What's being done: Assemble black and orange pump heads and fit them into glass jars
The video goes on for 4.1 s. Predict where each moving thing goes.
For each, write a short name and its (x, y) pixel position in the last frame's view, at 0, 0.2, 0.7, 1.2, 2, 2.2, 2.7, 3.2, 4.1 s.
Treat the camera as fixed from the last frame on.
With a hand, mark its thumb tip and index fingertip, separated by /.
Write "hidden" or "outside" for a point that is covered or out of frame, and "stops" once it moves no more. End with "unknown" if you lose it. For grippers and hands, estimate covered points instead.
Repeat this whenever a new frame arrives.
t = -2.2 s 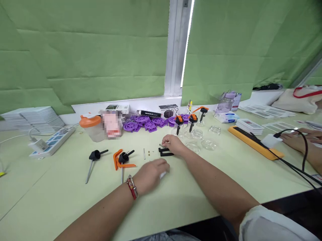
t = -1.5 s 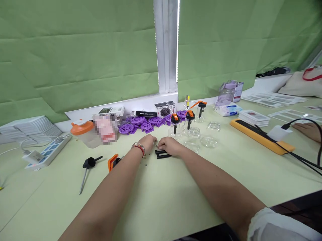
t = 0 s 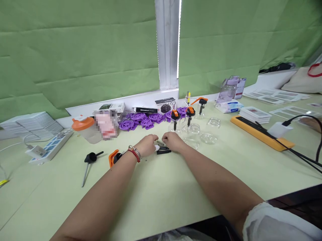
black pump head with metal spout: (118, 157) (118, 157) (118, 157) (119, 158) (116, 159) (118, 156) (135, 161) (136, 170) (114, 150)
orange pump lever: hidden hidden hidden (125, 168) (117, 176) (119, 175) (126, 163) (128, 169) (113, 163)
left hand: (156, 146)/(158, 141) (159, 153)/(161, 147) (155, 151)/(156, 142) (123, 159)/(115, 161) (118, 163)/(114, 162) (119, 160)/(117, 159) (133, 166)/(137, 158) (137, 175)/(143, 168) (120, 154)/(118, 149)
right hand: (165, 141)/(163, 143) (164, 141)/(163, 143) (163, 141)/(162, 143) (164, 139)/(162, 141) (164, 139)/(164, 141) (164, 138)/(164, 140) (141, 173)/(137, 153) (140, 168)/(138, 159) (137, 162)/(139, 165)

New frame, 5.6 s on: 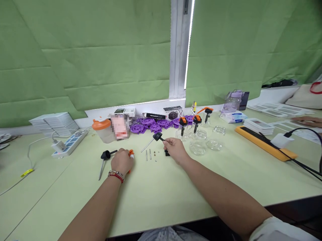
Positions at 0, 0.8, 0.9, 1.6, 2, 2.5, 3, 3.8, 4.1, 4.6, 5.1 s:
black pump head with metal spout: (157, 137) (136, 145) (128, 145) (115, 153) (114, 153) stops
orange pump lever: (131, 154) (130, 161) (130, 161) (130, 161) (130, 161) (132, 158) (132, 158) (130, 153) stops
black and orange pump head: (183, 121) (183, 121) (183, 121) (183, 121) (183, 121) (183, 121) (183, 121) (180, 115) (158, 147) (132, 162) (134, 161)
clear glass jar: (182, 133) (182, 133) (182, 133) (182, 133) (182, 133) (182, 133) (182, 133) (181, 128) (165, 173) (136, 198) (135, 194)
black plastic pump tube: (182, 132) (182, 132) (182, 132) (182, 132) (182, 132) (182, 132) (182, 132) hidden hidden (137, 187) (137, 186)
left hand: (131, 155)/(130, 157) (127, 154)/(131, 146) (122, 153)/(126, 148) (112, 160)/(110, 159) (112, 160)/(110, 160) (130, 152)/(127, 155) (130, 151)/(128, 155) (131, 150)/(128, 144) (158, 172)/(149, 141) (138, 160)/(143, 155) (140, 157)/(143, 157)
right hand: (163, 142)/(162, 144) (152, 153)/(151, 152) (152, 153)/(151, 151) (155, 151)/(153, 152) (170, 134)/(170, 133) (199, 121)/(198, 119) (195, 134)/(196, 130) (178, 119)/(179, 110) (152, 152)/(154, 140) (160, 138)/(165, 150) (156, 146)/(160, 154)

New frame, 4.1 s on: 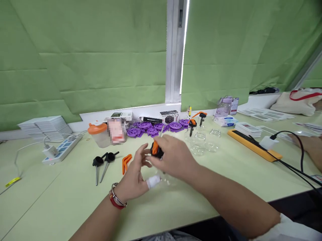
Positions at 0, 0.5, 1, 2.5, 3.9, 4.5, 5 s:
black and orange pump head: (156, 150) (131, 165) (133, 165) (132, 163) (131, 162) (127, 160) (128, 161)
clear glass jar: (164, 175) (135, 202) (134, 199) (133, 193) (131, 193) (132, 187) (131, 188)
black plastic pump tube: hidden (135, 192) (134, 191) (133, 187) (133, 187) (133, 180) (133, 181)
left hand: (156, 175)/(147, 144) (136, 164)/(141, 159) (139, 161)/(141, 161) (138, 159)/(141, 162) (136, 158)/(139, 161) (131, 155)/(135, 157) (132, 156)/(135, 158)
right hand: (150, 155)/(152, 143) (158, 141)/(162, 153) (154, 149)/(158, 157) (153, 150)/(156, 157) (154, 149)/(155, 156) (156, 162)/(154, 167) (154, 160)/(154, 163)

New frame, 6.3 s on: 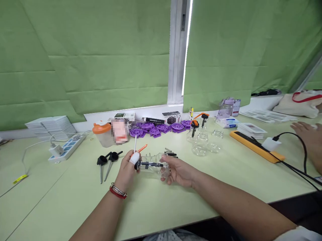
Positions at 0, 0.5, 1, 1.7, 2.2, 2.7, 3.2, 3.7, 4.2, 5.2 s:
black and orange pump head: (137, 163) (139, 163) (140, 164) (128, 159) (129, 157) (130, 158) (136, 161) (146, 160) (147, 166) (149, 166)
clear glass jar: (157, 166) (161, 163) (161, 168) (174, 152) (181, 137) (185, 139) stops
black plastic pump tube: (154, 165) (157, 164) (157, 166) (144, 154) (145, 149) (147, 151) (154, 156) (159, 158) (159, 165) (158, 164)
left hand: (139, 153)/(141, 157) (140, 153)/(140, 162) (141, 155)/(140, 164) (127, 149)/(129, 156) (129, 150)/(129, 154) (130, 150)/(132, 155) (137, 152)/(139, 158) (144, 163)/(142, 149) (153, 166)/(148, 165) (155, 166)/(148, 169)
right hand: (162, 156)/(160, 162) (166, 163)/(163, 151) (166, 154)/(159, 161) (177, 161)/(178, 156) (179, 144)/(187, 133) (181, 146)/(192, 136) (169, 158)/(163, 144) (166, 155)/(164, 162) (163, 165)/(160, 168) (161, 164)/(157, 161)

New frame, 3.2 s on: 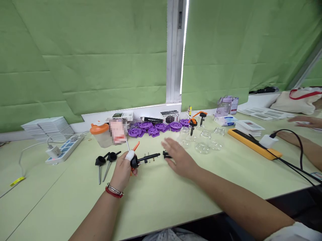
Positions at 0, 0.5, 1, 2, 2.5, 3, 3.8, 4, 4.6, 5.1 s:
black and orange pump head: (134, 161) (144, 159) (147, 165) (149, 165) stops
black plastic pump tube: (152, 156) (157, 157) (157, 164) stops
left hand: (135, 152)/(137, 158) (142, 163)/(139, 149) (151, 165)/(147, 165) (153, 165)/(146, 168) stops
right hand: (167, 157)/(161, 144) (164, 155)/(162, 161) (161, 164)/(159, 168) (160, 164)/(156, 160) stops

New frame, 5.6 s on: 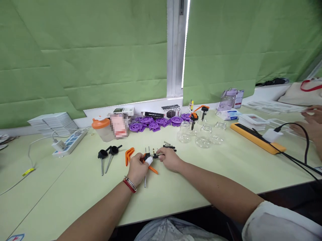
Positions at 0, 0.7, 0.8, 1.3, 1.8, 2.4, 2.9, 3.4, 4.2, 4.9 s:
black and orange pump head: (148, 159) (148, 159) (149, 159) (144, 161) (145, 162) (156, 164) stops
black plastic pump tube: (156, 156) (157, 156) (157, 156) (157, 158) (169, 156) (170, 155) (168, 155) stops
left hand: (151, 159)/(147, 160) (152, 158)/(148, 161) (152, 158)/(148, 160) (147, 158)/(143, 161) (149, 159)/(139, 159) (160, 157)/(162, 160) (157, 147)/(159, 149) (159, 144)/(161, 146) (161, 142)/(166, 143) (161, 139)/(164, 139)
right hand: (160, 156)/(156, 154) (160, 156)/(157, 153) (160, 156)/(157, 155) (160, 158)/(159, 158) (172, 156)/(172, 156) (173, 155)/(172, 156) (171, 155)/(169, 155) (168, 150)/(166, 141) (168, 150)/(167, 147) (168, 149)/(167, 147)

